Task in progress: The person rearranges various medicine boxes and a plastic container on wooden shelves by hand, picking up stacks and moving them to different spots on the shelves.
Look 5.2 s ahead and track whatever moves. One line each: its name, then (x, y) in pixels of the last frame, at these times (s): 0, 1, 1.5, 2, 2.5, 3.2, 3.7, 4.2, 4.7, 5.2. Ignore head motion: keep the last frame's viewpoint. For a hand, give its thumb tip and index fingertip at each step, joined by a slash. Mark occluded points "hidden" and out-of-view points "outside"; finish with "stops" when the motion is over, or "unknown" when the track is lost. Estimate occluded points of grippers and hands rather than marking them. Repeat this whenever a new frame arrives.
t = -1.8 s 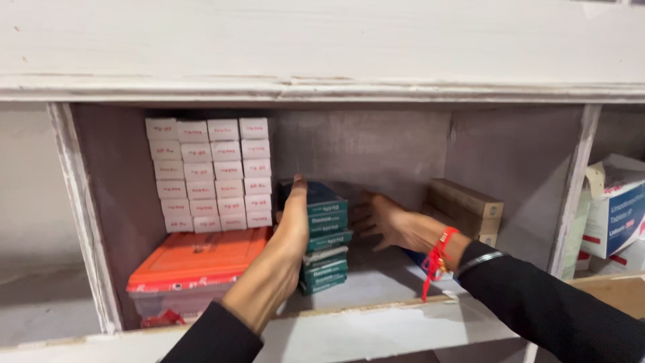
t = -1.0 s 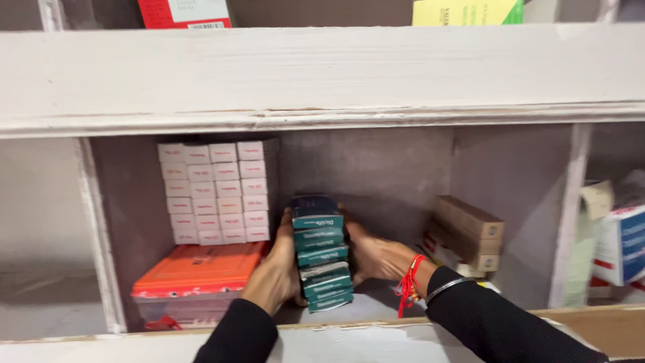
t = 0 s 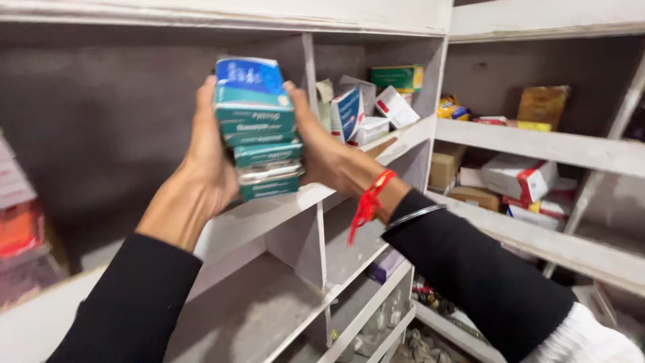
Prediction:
stack of teal Diclife boxes: (258, 131) outside outside outside outside outside stops
single teal and blue Diclife box: hidden hidden hidden hidden hidden hidden (328, 178) (241, 191) (303, 100) (609, 133)
left hand: (209, 86)/(274, 103) outside outside outside outside outside/(632, 96) (410, 65)/(341, 80) (232, 179)/(211, 195) (280, 116)/(250, 93) (544, 149)/(546, 124)
right hand: (291, 84)/(259, 118) outside outside outside outside outside (522, 57)/(449, 57) (244, 165)/(253, 171) (309, 112)/(298, 70) (566, 148)/(568, 130)

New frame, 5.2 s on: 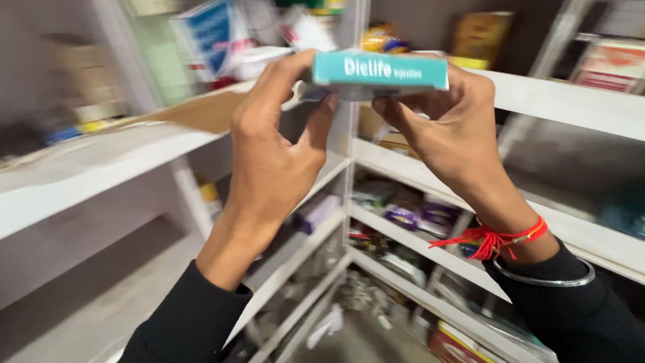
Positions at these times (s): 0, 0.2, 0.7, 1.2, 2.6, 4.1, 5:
single teal and blue Diclife box: (380, 74) (607, 79) outside outside outside hidden hidden
left hand: (330, 100)/(315, 59) (540, 103)/(546, 65) outside outside outside unknown
right hand: (374, 98)/(379, 69) (578, 108)/(582, 89) outside outside outside outside unknown

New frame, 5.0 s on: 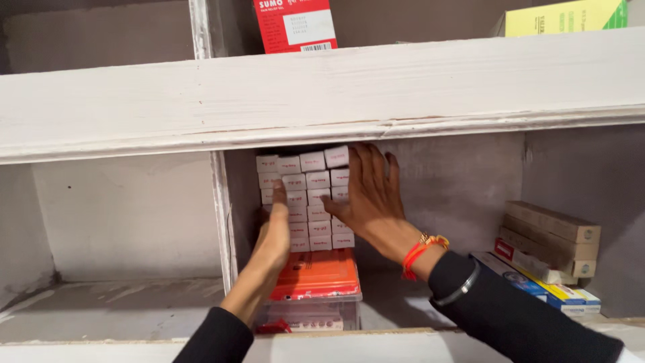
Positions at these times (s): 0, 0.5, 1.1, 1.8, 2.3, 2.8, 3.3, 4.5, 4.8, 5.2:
stack of small white boxes with red print: (307, 200) (309, 197) (321, 200) (327, 220) (336, 219) (365, 228) (391, 235) (418, 247) (427, 247) (442, 263)
left hand: (276, 188)/(278, 187) (276, 200)/(276, 247) (292, 182)/(302, 215) (307, 167)/(301, 175) (315, 197)/(309, 226) (311, 196)/(302, 217) (351, 210)/(315, 197) (381, 214)/(339, 182) (396, 236)/(393, 181) (352, 304)/(336, 255)
right hand: (321, 202)/(351, 146) (285, 216)/(263, 178) (333, 217)/(342, 169) (299, 244)/(307, 193) (341, 239)/(340, 198) (389, 236)/(399, 212) (421, 236)/(435, 224) (393, 247)/(388, 205) (422, 232)/(427, 206) (402, 270)/(395, 238)

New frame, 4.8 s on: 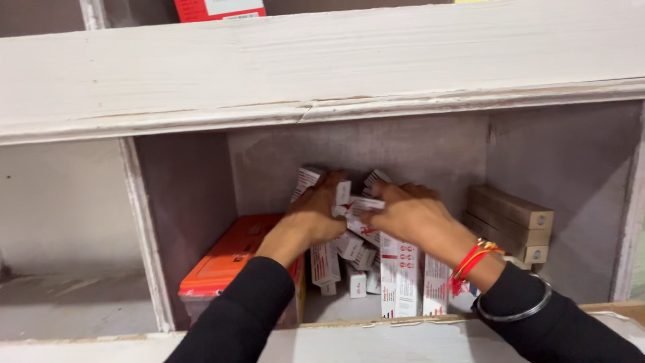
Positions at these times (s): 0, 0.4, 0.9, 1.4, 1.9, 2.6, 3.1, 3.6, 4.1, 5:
stack of small white boxes with red print: (368, 237) (373, 256) (373, 256) (373, 256) hidden hidden hidden hidden hidden hidden
clear plastic container with orange lid: (234, 267) (242, 275) (232, 257) (224, 245) (234, 329) hidden hidden hidden hidden hidden
left hand: (342, 226)/(341, 168) (280, 300)/(276, 247) (248, 234)/(247, 207) (231, 294)/(239, 185) outside/(321, 339) unknown
right hand: (367, 222)/(378, 193) (337, 263)/(337, 229) (263, 232)/(278, 200) (255, 207)/(273, 174) (445, 244)/(325, 259) unknown

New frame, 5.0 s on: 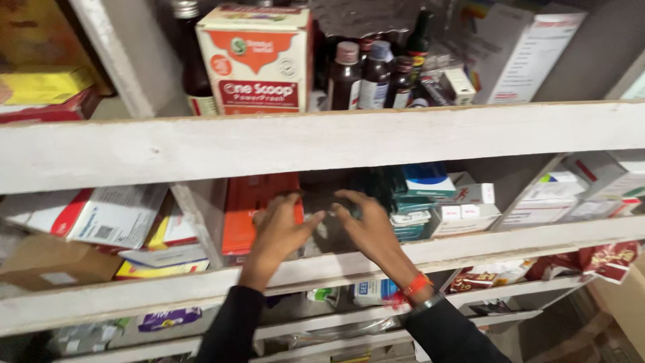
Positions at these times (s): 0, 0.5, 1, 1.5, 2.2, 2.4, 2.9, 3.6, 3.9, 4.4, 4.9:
single teal and blue Diclife box: (428, 179) (428, 179) (428, 179) (431, 178) (417, 180) stops
left hand: (323, 219)/(299, 195) (378, 216)/(370, 223) (370, 215)/(358, 218) (372, 177)/(369, 181) (375, 176)/(374, 182) (369, 180)/(372, 186) (361, 169)/(357, 166) (361, 170)/(359, 165) (362, 171)/(361, 167) (368, 207)/(361, 216) (361, 205)/(357, 218)
right hand: (338, 210)/(340, 196) (420, 216)/(439, 195) (444, 179)/(501, 157) (438, 174)/(448, 163) (407, 209)/(440, 168) (406, 219)/(432, 170) (407, 213)/(434, 168) (405, 220)/(433, 165) (402, 216)/(434, 163) (395, 212)/(442, 159) (391, 207)/(440, 171)

